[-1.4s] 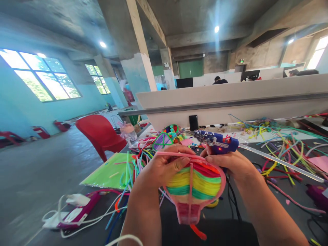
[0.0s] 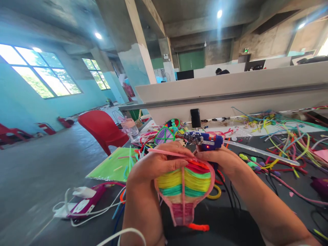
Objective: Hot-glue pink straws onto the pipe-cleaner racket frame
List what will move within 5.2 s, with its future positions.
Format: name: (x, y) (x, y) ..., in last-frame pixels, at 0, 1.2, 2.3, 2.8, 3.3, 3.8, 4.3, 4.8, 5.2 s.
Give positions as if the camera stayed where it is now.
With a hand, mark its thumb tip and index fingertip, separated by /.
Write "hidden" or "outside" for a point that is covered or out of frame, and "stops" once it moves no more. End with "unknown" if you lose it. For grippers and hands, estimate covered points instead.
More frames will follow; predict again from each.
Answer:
rainbow pipe-cleaner racket frame with pink trim: (183, 187) (185, 185) (198, 186) (209, 199) outside hidden hidden outside outside
blue hot glue gun: (206, 141) (209, 140) (238, 162) (250, 171) (296, 209) hidden outside outside outside
left hand: (189, 163)/(195, 157) (189, 166)/(192, 149) (196, 163)/(204, 161) (208, 170)/(213, 168) (245, 229)/(240, 204) unknown
right hand: (198, 155)/(197, 155) (199, 158)/(199, 153) (222, 173)/(226, 168) (235, 186)/(239, 180) (267, 238)/(270, 223) unknown

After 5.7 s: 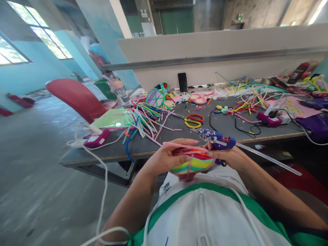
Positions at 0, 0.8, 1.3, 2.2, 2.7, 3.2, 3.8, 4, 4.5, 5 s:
blue hot glue gun: (218, 140) (244, 173) (241, 173) (236, 176) (230, 174) (235, 168) (237, 166) (240, 165) (237, 164) (244, 163)
left hand: (193, 160)/(196, 144) (194, 161)/(196, 145) (195, 163)/(198, 146) (196, 166)/(199, 145) (193, 168)/(199, 142) (197, 168)/(199, 142) (197, 167)/(197, 141) (196, 166)/(197, 142) stops
right hand: (208, 155)/(210, 150) (231, 175)/(239, 180) (231, 173)/(243, 178) (227, 177)/(238, 181) (224, 178)/(232, 181) (230, 173)/(242, 179) (231, 172)/(244, 177) (234, 171)/(245, 177) (232, 170)/(245, 176) (238, 167)/(248, 174)

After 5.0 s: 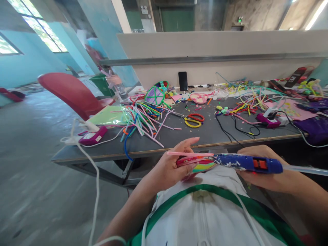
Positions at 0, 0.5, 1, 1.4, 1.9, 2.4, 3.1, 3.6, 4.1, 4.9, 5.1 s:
rainbow pipe-cleaner racket frame with pink trim: (198, 165) (198, 165) (198, 165) (197, 165) (196, 167) (196, 167) (196, 167) (196, 166) (196, 164) (193, 164) (189, 157)
blue hot glue gun: (247, 163) (245, 163) (245, 163) (242, 165) (234, 166) (231, 165) (235, 164) (237, 162) (242, 159) (238, 155) (243, 139)
left hand: (197, 164)/(198, 140) (197, 163)/(197, 138) (196, 163)/(197, 139) (197, 165)/(198, 140) (197, 168)/(201, 140) (191, 169)/(203, 140) (198, 167)/(202, 139) (198, 165)/(201, 139) (197, 164)/(198, 137) (193, 160)/(193, 136) (190, 152)/(190, 133)
right hand: (241, 167)/(251, 174) (239, 169)/(250, 174) (238, 168)/(249, 175) (236, 172)/(245, 177) (229, 173)/(242, 176) (227, 173)/(239, 177) (232, 172)/(242, 175) (233, 170)/(245, 173) (236, 166)/(245, 171) (233, 162)/(240, 167) (228, 148)/(234, 152)

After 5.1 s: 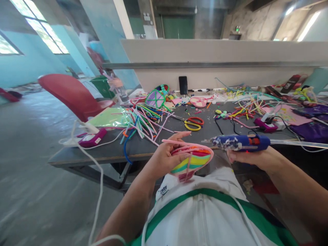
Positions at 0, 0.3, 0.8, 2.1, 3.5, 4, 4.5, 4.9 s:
rainbow pipe-cleaner racket frame with pink trim: (190, 160) (186, 150) (183, 153) stops
blue hot glue gun: (242, 143) (226, 121) (204, 127) (204, 130) (197, 127) (196, 130) (196, 129) (199, 128)
left hand: (191, 155)/(191, 136) (183, 136)/(180, 122) (171, 134)/(171, 129) (165, 137)/(164, 139) (169, 135)/(167, 138) stops
right hand: (228, 151)/(234, 156) (211, 128)/(210, 128) (195, 137)/(194, 134) (194, 139)/(192, 137) (188, 135)/(189, 131) (189, 136)/(189, 133) stops

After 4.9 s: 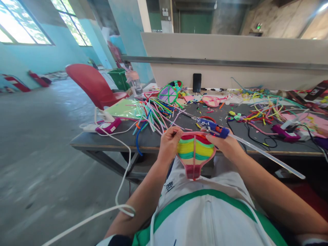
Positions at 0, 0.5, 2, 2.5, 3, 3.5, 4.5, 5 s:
blue hot glue gun: (214, 128) (211, 129) (215, 129) (207, 127) (204, 130) (212, 132) (262, 141) (252, 133)
right hand: (205, 136)/(203, 131) (205, 139)/(202, 134) (209, 138)/(204, 132) (201, 135)/(200, 132) (200, 138)/(198, 135) (207, 139)/(206, 132) (247, 140)/(246, 137) (238, 136)/(239, 130)

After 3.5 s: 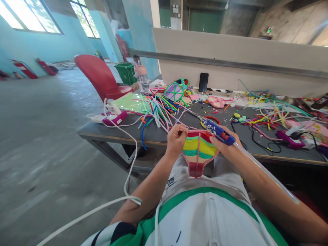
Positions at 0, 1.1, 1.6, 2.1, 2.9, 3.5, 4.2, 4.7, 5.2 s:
rainbow pipe-cleaner racket frame with pink trim: (198, 151) (200, 149) (202, 150) (206, 151) (207, 152) (208, 152) (205, 150) (207, 152) (208, 152)
blue hot glue gun: (219, 132) (268, 144) (259, 136) (242, 130) (215, 119) (216, 118) (242, 135) (252, 132) (226, 131)
left hand: (188, 130)/(186, 134) (189, 129)/(187, 131) (192, 129)/(190, 132) (196, 130)/(193, 133) (198, 131)/(195, 133) (197, 131)/(195, 133) (194, 130)/(192, 133) (196, 130)/(195, 132) (198, 131)/(196, 133)
right hand: (214, 138)/(212, 131) (253, 143)/(252, 139) (244, 137)/(245, 132) unknown

